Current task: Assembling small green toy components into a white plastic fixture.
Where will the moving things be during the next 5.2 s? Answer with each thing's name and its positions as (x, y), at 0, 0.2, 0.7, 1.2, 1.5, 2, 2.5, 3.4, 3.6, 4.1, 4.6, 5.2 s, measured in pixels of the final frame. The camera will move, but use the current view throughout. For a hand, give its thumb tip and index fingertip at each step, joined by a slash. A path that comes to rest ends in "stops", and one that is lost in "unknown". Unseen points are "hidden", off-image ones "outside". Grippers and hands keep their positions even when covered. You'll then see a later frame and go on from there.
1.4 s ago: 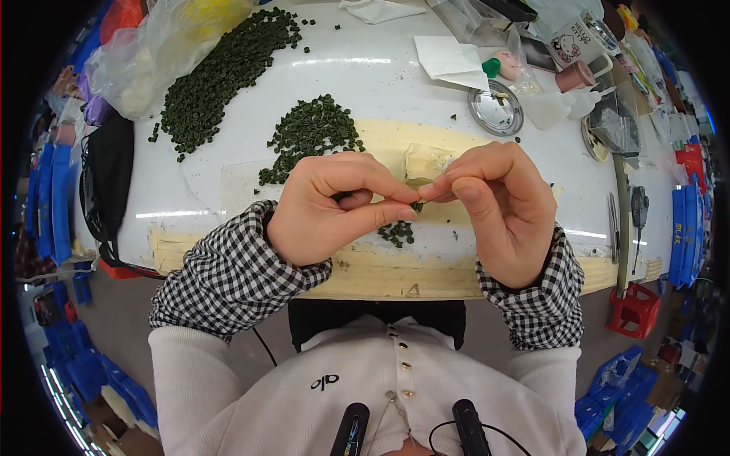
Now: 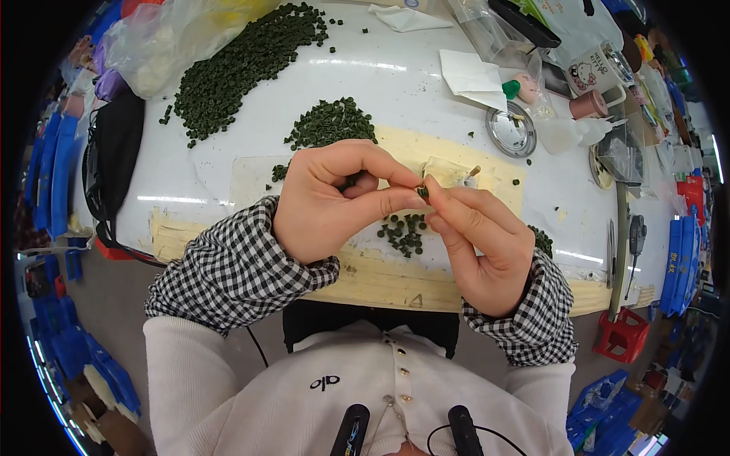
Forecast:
handful of small green toy parts: (348, 182) (340, 186) (338, 190) (340, 183) (339, 184) (338, 181) (332, 182) (323, 182) (333, 225) hidden hidden hidden
left hand: (406, 206)/(410, 187) (404, 202)/(409, 183) (403, 206)/(410, 189) (402, 208)/(410, 187) (401, 208)/(411, 185) (403, 203)/(411, 183) (393, 229)/(401, 214) (330, 147)/(348, 133) (349, 187)/(373, 176) (450, 222)/(469, 232) (421, 192)/(444, 187) (420, 183)/(441, 189)
right hand: (439, 224)/(427, 182) (439, 224)/(430, 178) (441, 227)/(427, 189) (443, 226)/(428, 193) (443, 229)/(430, 193) (449, 225)/(437, 184) (524, 232)/(527, 223) (498, 238)/(504, 236) (473, 238)/(475, 227) (482, 213)/(478, 187) (479, 208)/(471, 190) (472, 213)/(472, 198)

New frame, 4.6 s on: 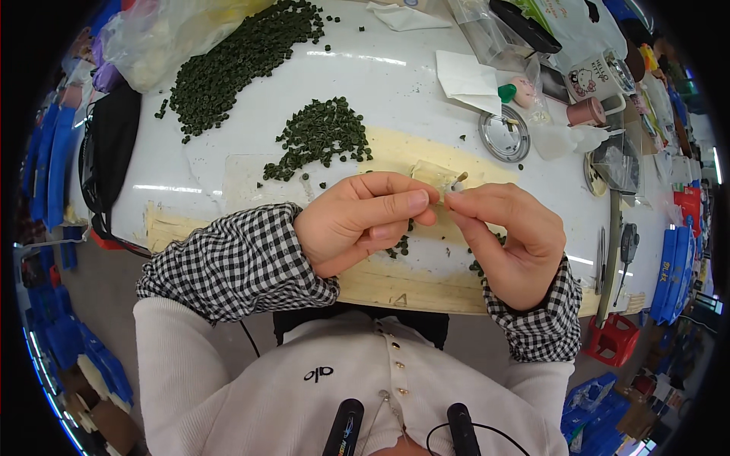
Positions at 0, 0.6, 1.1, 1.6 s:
left hand: (409, 196)/(432, 192) (408, 188)/(429, 194) (411, 192)/(416, 210) (413, 192)/(418, 209)
right hand: (465, 215)/(457, 197) (458, 219)/(458, 204) (447, 220)/(448, 203) (444, 220)/(448, 202)

